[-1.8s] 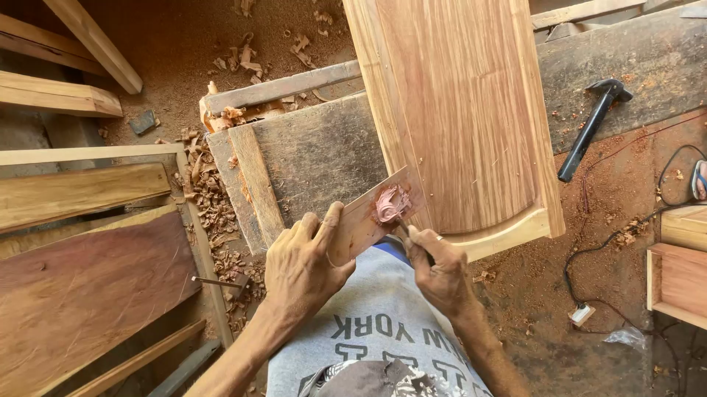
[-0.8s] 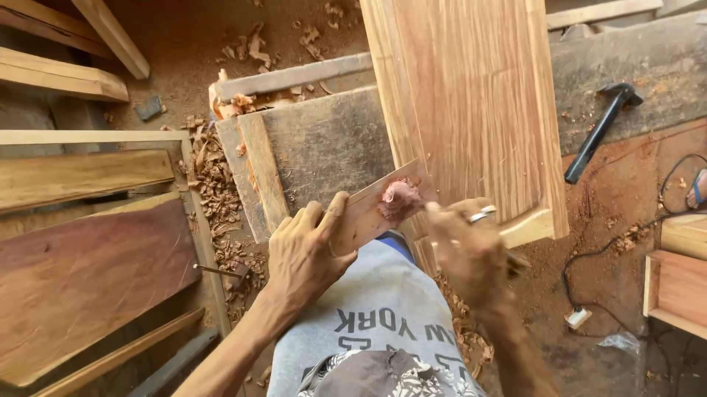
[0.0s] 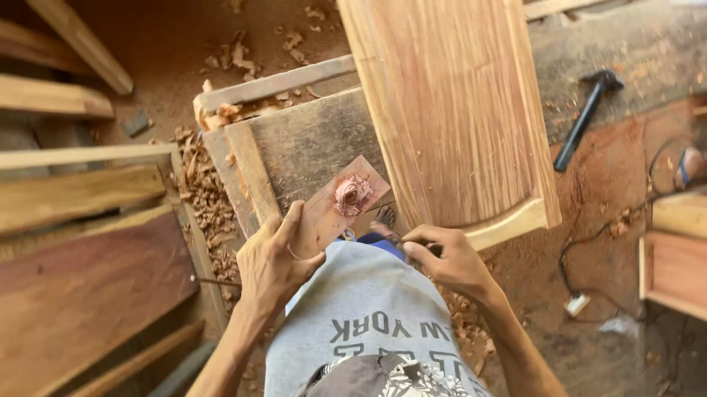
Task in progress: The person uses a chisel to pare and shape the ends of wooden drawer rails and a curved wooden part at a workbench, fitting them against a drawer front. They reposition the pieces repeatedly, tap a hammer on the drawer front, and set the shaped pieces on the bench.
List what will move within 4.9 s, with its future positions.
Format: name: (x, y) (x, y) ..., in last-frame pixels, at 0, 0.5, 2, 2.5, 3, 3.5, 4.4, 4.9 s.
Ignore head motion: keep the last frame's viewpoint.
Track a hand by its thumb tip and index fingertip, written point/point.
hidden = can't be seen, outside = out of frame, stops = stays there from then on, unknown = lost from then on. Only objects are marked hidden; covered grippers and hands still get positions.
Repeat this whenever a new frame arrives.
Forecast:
small board with pink putty: (337, 210) (342, 207) (330, 205) (328, 197) (322, 196) (308, 188) stops
chisel: (411, 246) (386, 223) (385, 223) (411, 213) (385, 226) (411, 215) (350, 223) (356, 205)
left hand: (324, 256)/(298, 200) (329, 257)/(301, 200) (314, 257)/(286, 196) (315, 251)/(286, 189) (313, 254)/(279, 192) (304, 245)/(266, 185) (315, 247)/(274, 192) (316, 248)/(275, 193)
right hand: (408, 249)/(404, 251) (383, 227)/(388, 226) (377, 228)/(375, 225) (411, 221)/(400, 214) (384, 229)/(384, 221) (415, 229)/(408, 221) (369, 238)/(363, 227) (368, 221)/(363, 207)

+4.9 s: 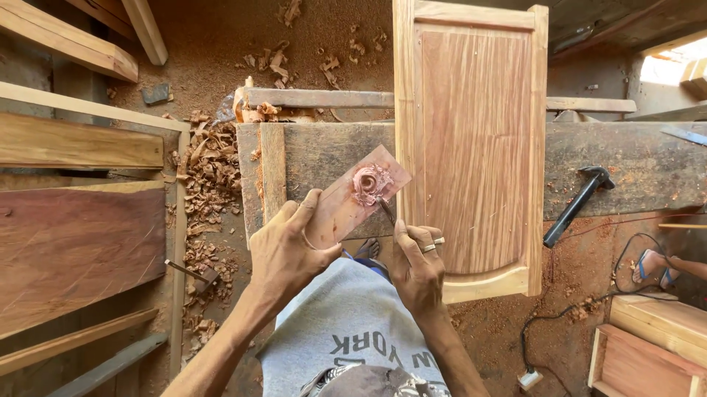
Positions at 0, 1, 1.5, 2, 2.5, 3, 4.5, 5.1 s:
small board with pink putty: (356, 196) (295, 164) (295, 171) stops
chisel: (392, 218) (319, 199) (336, 208) stops
claw hammer: (578, 203) (578, 203) (578, 203) (578, 203) (635, 250) (502, 375) (507, 38) (458, 9)
curved pale wooden rail: (481, 287) (481, 287) (481, 287) (481, 287) (481, 287) (481, 287) (478, 280) (464, 273)
long grooved wooden stile: (537, 149) (537, 149) (537, 149) (537, 149) (537, 149) (537, 149) (584, 121) (555, 109)
short straight wooden rail: (474, 15) hidden hidden hidden hidden hidden (488, 5) (479, 5)
left hand: (340, 250)/(314, 189) (299, 196)/(263, 163) (331, 248)/(306, 219) (405, 280)/(390, 271) (403, 275)/(388, 263) (404, 276)/(393, 264) (409, 284)/(395, 273) (400, 289)/(388, 275)
right hand: (396, 236)/(397, 222) (324, 205)/(325, 201) (340, 221)/(350, 199) (558, 221)/(580, 220) (590, 271)/(592, 283) (489, 368)/(478, 351) (511, 39)/(510, 22) (451, 5)/(445, 10)

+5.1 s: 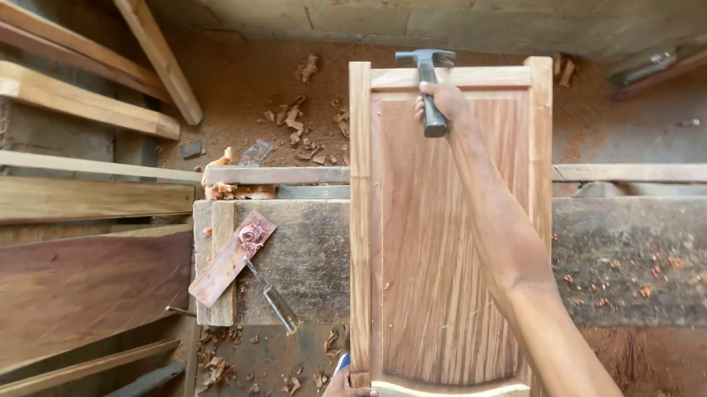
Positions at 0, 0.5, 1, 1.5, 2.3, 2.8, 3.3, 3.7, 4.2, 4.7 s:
claw hammer: (429, 88) (404, 84) (391, 117) outside outside outside outside outside outside (552, 355)
wide raised wooden panel: (447, 232) (439, 238) (431, 245) (450, 287) (441, 281) (444, 267) (436, 306) (440, 263) (435, 242) (471, 258)
curved pale wooden rail: (447, 391) (444, 394) outside (458, 388) outside outside outside outside outside outside
long grooved wooden stile: (360, 226) (352, 232) (344, 239) (360, 289) (351, 291) (350, 275) (343, 308) (353, 266) (346, 244) (363, 256)
long grooved wooden stile: (540, 210) (533, 216) (524, 223) (547, 328) (536, 335) (534, 313) (526, 356) (534, 317) (536, 261) (619, 297)
short straight wooden rail: (464, 77) (446, 81) (427, 85) hidden hidden hidden hidden hidden (450, 93) (494, 82)
right hand: (414, 88)/(413, 91) (395, 87)/(394, 91) (386, 125)/(384, 110) outside outside outside outside outside outside (546, 345)/(544, 343)

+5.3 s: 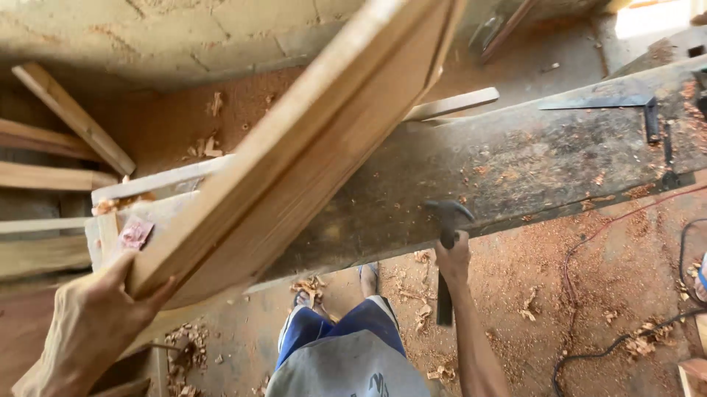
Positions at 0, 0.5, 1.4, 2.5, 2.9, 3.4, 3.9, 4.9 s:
claw hammer: (446, 256) (447, 228) (439, 194) (439, 194) (439, 194) (439, 194) (439, 194) (457, 201)
wide raised wooden panel: (315, 182) (300, 174) (316, 117) (312, 111) (328, 109) (317, 111) (317, 106) (232, 180)
curved pale wooden rail: (182, 316) (156, 280) (110, 217) hidden hidden hidden hidden hidden
long grooved wooden stile: (282, 138) (323, 124) (249, 58) (520, 149) (511, 160) stops
long grooved wooden stile: hidden hidden hidden (151, 218) (163, 204) hidden hidden hidden
short straight wooden rail: (444, 44) (450, 31) (464, 1) (466, 20) (491, 36) (498, 13) (508, 7) (438, 107)
left hand: (173, 278)/(142, 268) (122, 249)/(92, 240) (314, 133)/(301, 103) (309, 98)/(277, 111) (312, 112)/(288, 111) (361, 103)/(327, 103) (370, 95)/(340, 91) (402, 118)/(398, 114)
right hand: (435, 238)/(446, 234) (444, 211)/(458, 199) (306, 77)/(329, 39) (507, 179)/(531, 180) (527, 125)/(556, 112) outside/(506, 28) outside/(524, 25) (441, 220)/(476, 191)

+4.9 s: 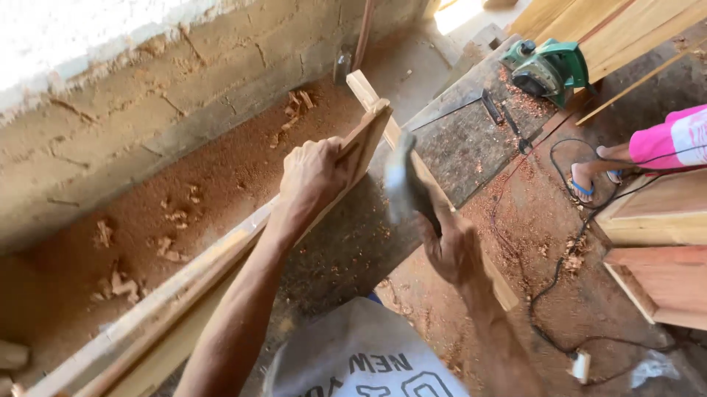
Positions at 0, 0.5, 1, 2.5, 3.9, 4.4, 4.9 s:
claw hammer: (418, 196) (427, 169) (414, 230) (403, 200) stops
wide raised wooden panel: (237, 276) (263, 260) (269, 233) (272, 232) (295, 220) (292, 212) (288, 203)
short straight wooden rail: (370, 138) (384, 132) (393, 94) (385, 110) hidden hidden hidden
left hand: (349, 157)/(342, 156) (355, 158)/(344, 161) (334, 179)/(315, 172) (180, 305)/(157, 314) outside outside outside
right hand: (418, 216)/(429, 183) (425, 178)/(429, 146) (417, 176)/(415, 168) (387, 112)/(399, 96) (349, 129)/(342, 125) unknown

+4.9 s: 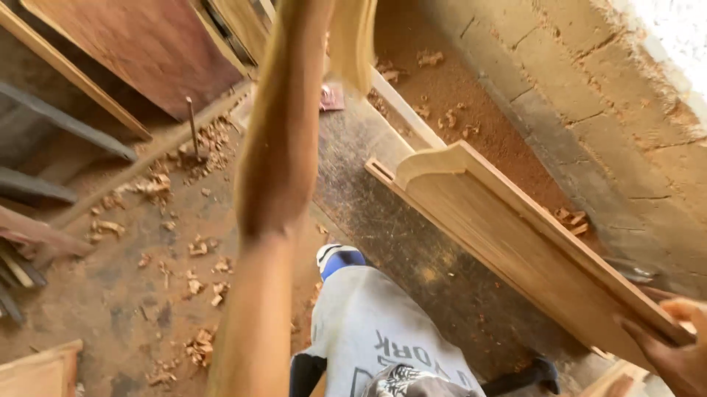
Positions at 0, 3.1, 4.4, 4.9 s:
wide raised wooden panel: (541, 259) outside (526, 220) (520, 209)
curved pale wooden rail: (353, 44) (347, 163) stops
long grooved wooden stile: (475, 254) (475, 254) (520, 240) (501, 230)
left hand: outside/(352, 30) (522, 240)/(502, 193) (473, 216)/(479, 205) (407, 173)/(413, 155)
right hand: (652, 312)/(678, 310) outside (521, 164)/(529, 174) (499, 239)/(525, 233)

